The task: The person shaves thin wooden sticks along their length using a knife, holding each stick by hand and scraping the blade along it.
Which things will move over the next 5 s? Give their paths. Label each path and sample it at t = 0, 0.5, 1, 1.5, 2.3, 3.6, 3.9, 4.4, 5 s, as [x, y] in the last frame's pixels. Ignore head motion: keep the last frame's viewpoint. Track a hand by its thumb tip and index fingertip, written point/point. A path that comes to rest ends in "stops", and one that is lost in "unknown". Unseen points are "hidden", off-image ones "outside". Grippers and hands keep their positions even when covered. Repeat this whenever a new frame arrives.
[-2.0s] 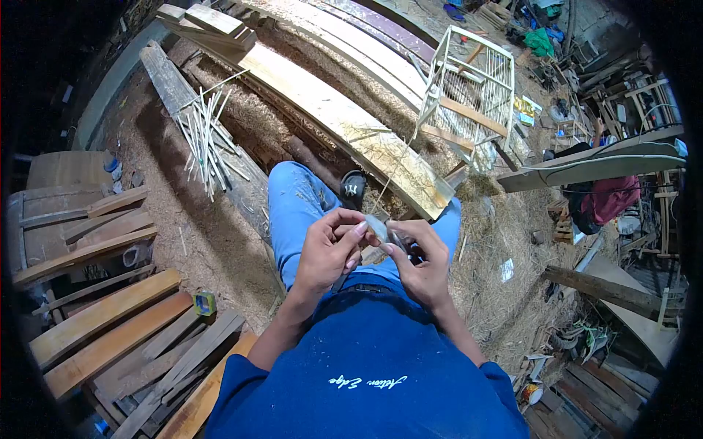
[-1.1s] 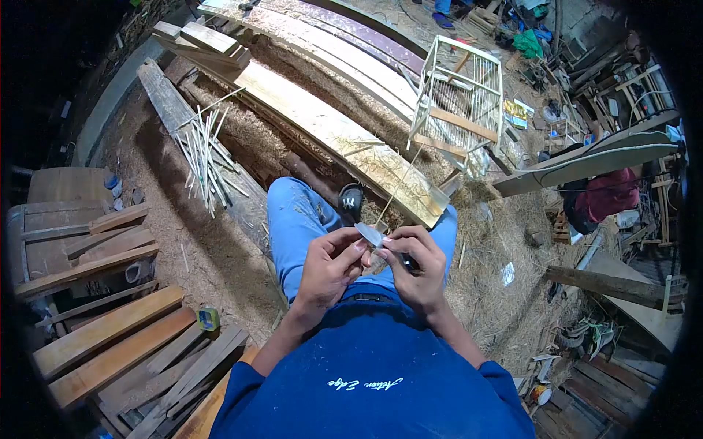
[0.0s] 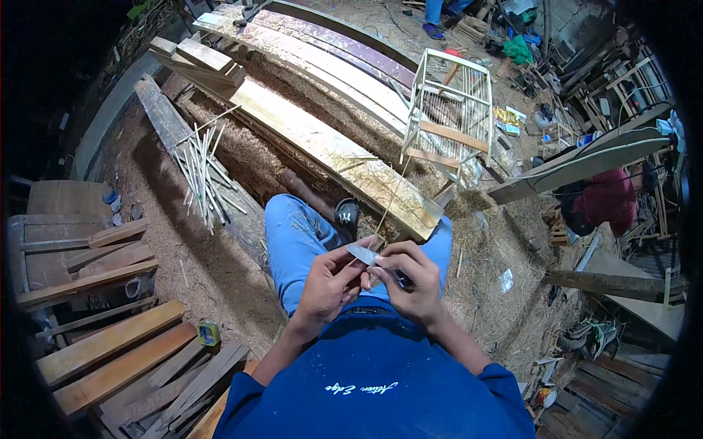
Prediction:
knife with dark handle: [381, 264] [384, 253] [409, 218] [342, 255] [315, 265] [309, 263] [308, 264] [316, 249] [310, 264]
thin wooden stick: [383, 217] [378, 216] [344, 230] [315, 240] [303, 250] [301, 249] [301, 266] [297, 265] [300, 250]
left hand: [362, 260]/[372, 240] [360, 258]/[371, 245] [331, 263]/[338, 249] [310, 265]/[315, 263] [297, 275]/[304, 277] [298, 271]/[306, 275] [296, 291]/[304, 294] [294, 291]/[301, 292] [299, 264]/[305, 267]
right hand: [376, 271]/[382, 263] [381, 260]/[386, 252] [401, 207]/[404, 198] [345, 260]/[339, 245] [329, 279]/[307, 261] [323, 273]/[307, 261] [322, 273]/[305, 260] [327, 261]/[311, 245] [325, 274]/[308, 261]

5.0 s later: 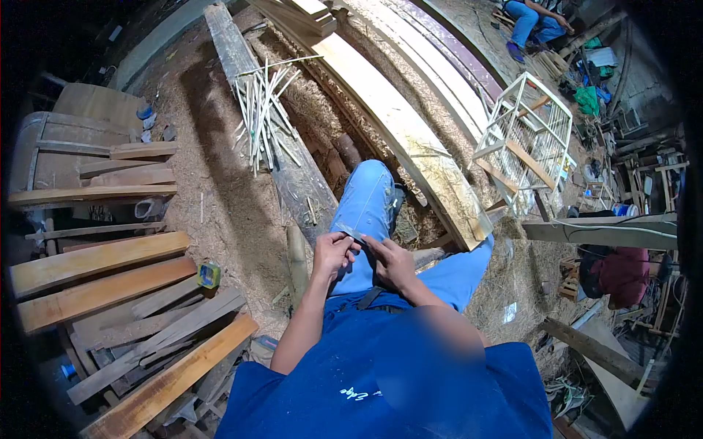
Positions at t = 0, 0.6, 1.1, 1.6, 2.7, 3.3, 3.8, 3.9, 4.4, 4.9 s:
knife with dark handle: [365, 240] [377, 223] [363, 239] [370, 224] [371, 223] [368, 228] [377, 212] [364, 222] [366, 227] [368, 217]
thin wooden stick: [356, 223] [351, 237] [355, 223] [352, 239] [352, 233] [355, 229] [347, 243] [350, 238] [355, 234] [349, 234]
left hand: [351, 237]/[356, 241] [339, 268]/[342, 269] [352, 235]/[356, 241] [340, 267]/[345, 270] [344, 256]/[346, 256] [347, 252]/[350, 252] [336, 268]/[339, 268] [342, 260]/[345, 260] [345, 260]/[348, 259] [341, 258]/[342, 257]
right hand: [375, 255]/[364, 237] [384, 239]/[377, 220] [374, 254]/[362, 234] [378, 240]/[369, 221] [378, 240]/[369, 222] [378, 247]/[368, 225] [382, 231]/[375, 207] [374, 241]/[363, 220] [375, 242]/[366, 226] [378, 232]/[369, 214]

